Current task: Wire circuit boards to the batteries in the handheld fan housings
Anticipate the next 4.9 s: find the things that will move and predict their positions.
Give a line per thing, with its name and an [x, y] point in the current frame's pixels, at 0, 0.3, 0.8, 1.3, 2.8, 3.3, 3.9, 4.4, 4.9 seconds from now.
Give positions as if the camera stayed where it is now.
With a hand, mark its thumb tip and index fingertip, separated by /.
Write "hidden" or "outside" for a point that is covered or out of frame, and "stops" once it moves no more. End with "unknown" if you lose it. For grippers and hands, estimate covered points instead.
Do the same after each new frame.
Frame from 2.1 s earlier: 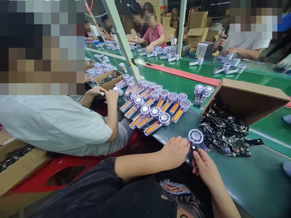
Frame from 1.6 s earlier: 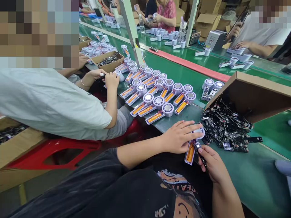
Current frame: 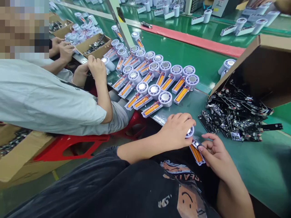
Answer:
lavender handheld fan housing: [192, 140] [207, 142] [213, 143] [201, 140] [184, 138] [183, 136] [185, 138] [188, 138] [199, 143]
left hand: [190, 136]/[194, 127] [188, 137]/[195, 128] [182, 137]/[198, 129] [186, 141]/[196, 131] [191, 143]/[197, 138] [191, 144]/[197, 137] [191, 144]/[197, 139] [191, 144]/[197, 139] [191, 145]/[195, 142]
right hand: [198, 145]/[201, 138] [197, 148]/[197, 145] [198, 147]/[194, 150] [198, 145]/[196, 148] [199, 153]/[197, 147] [199, 153]/[195, 145] [199, 153]/[195, 146] [200, 154]/[194, 146] [210, 163]/[213, 154]

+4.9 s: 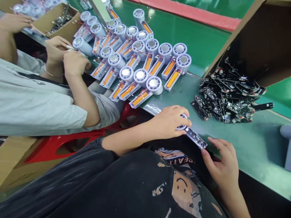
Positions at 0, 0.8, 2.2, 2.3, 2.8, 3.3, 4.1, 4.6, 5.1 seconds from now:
lavender handheld fan housing: [188, 130] [246, 153] outside stops
narrow black circuit board: [196, 138] [247, 166] hidden hidden outside outside hidden hidden hidden
lavender handheld fan housing: [148, 91] [148, 91] [183, 112] [184, 112] [200, 135] [199, 134] [195, 127] [192, 129] [194, 134]
narrow black circuit board: hidden [206, 122] [216, 131] [220, 135] [241, 145] [188, 150] [178, 137] [177, 137] [173, 135]
left hand: [184, 131]/[188, 129] [182, 122]/[190, 104] [171, 116]/[179, 103] [175, 117]/[184, 106] [189, 134]/[201, 127] [189, 152]/[189, 147] [191, 133]/[187, 132] [193, 134]/[185, 139] [186, 137]/[184, 132]
right hand: [203, 147]/[206, 138] [225, 156]/[230, 153] [204, 142]/[205, 132] [211, 145]/[210, 136] [234, 150]/[237, 146] [191, 159]/[186, 153] [194, 136]/[194, 135] [195, 136]/[191, 132] [192, 134]/[190, 133]

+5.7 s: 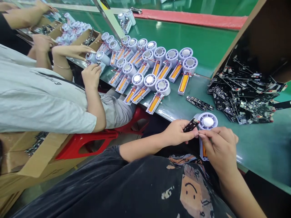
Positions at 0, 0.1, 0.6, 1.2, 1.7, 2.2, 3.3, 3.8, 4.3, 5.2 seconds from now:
narrow black circuit board: [190, 127] [190, 126] [190, 126] [186, 135] [187, 135] [184, 133] [186, 129] [186, 131] [184, 130] [187, 135]
left hand: [201, 134]/[195, 136] [205, 134]/[196, 137] [203, 132]/[197, 133] [187, 144]/[196, 129] [188, 140]/[199, 130] [184, 137]/[195, 129] [189, 134]/[192, 126] [189, 138]/[193, 132] [191, 135]/[190, 133] [198, 142]/[198, 141]
right hand: [201, 133]/[199, 133] [201, 133]/[199, 133] [203, 132]/[200, 131] [198, 132]/[198, 133] [196, 132]/[197, 133] [209, 142]/[209, 135] [206, 143]/[202, 142] [213, 138]/[210, 136] [219, 133]/[216, 134] [202, 141]/[200, 139]

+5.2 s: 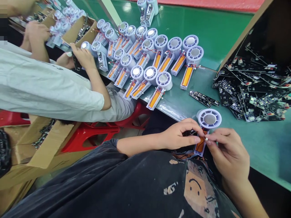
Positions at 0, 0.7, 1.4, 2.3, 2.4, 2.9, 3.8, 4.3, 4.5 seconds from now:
narrow black circuit board: [190, 133] [188, 135] [194, 134] [192, 126] [193, 129] stops
left hand: [201, 141]/[202, 140] [201, 134]/[194, 124] [202, 133]/[204, 131] [196, 125]/[199, 123] [197, 128]/[198, 131] [200, 135]/[196, 137] [198, 135]/[201, 130] [198, 137]/[202, 133] [196, 140]/[204, 129]
right hand: [206, 139]/[203, 137] [206, 137]/[204, 135] [203, 134]/[201, 133] [212, 144]/[209, 141] [208, 143]/[205, 143] [200, 139]/[200, 136] [204, 136]/[202, 133] [204, 129]/[208, 131] [206, 146]/[210, 146]

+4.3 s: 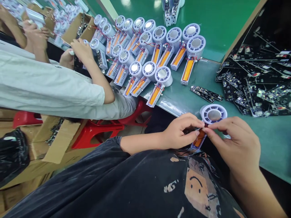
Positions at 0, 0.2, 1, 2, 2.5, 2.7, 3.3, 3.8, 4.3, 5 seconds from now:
lavender handheld fan housing: [208, 125] [208, 125] [213, 126] [210, 122] [217, 118] [219, 118] [218, 118] stops
narrow black circuit board: [193, 130] [194, 128] [216, 148] [210, 142] [217, 142] [222, 140] [228, 140] [227, 137] [224, 137] [225, 133]
left hand: [199, 134]/[204, 130] [196, 137]/[206, 126] [202, 130]/[208, 132] [203, 127]/[203, 124] [216, 113]/[227, 117] [223, 111]/[230, 115] [208, 125]/[209, 120] [205, 127]/[211, 120] [205, 125]/[212, 120] [208, 111]/[237, 116]
right hand: [206, 126]/[210, 127] [208, 143]/[212, 143] [216, 138]/[208, 144] [207, 141]/[203, 144] [214, 139]/[209, 135] [221, 137]/[222, 128] [221, 139]/[223, 129] [225, 139]/[225, 130] [222, 140]/[221, 131] [222, 139]/[220, 130]

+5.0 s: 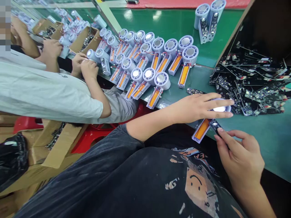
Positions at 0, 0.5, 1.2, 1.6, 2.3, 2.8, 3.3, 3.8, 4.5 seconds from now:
lavender handheld fan housing: [212, 118] [209, 123] [212, 125] stops
left hand: [204, 111]/[229, 114] [206, 123]/[213, 112] [209, 126]/[216, 122] [209, 127]/[214, 122] [210, 129]/[213, 123] stops
right hand: [217, 137]/[215, 128] [222, 140]/[217, 131] [218, 136]/[217, 129] [215, 136]/[216, 128] [214, 137]/[217, 125] [214, 137]/[215, 126] [217, 140]/[221, 130] [216, 144]/[225, 133] [214, 138]/[219, 131]

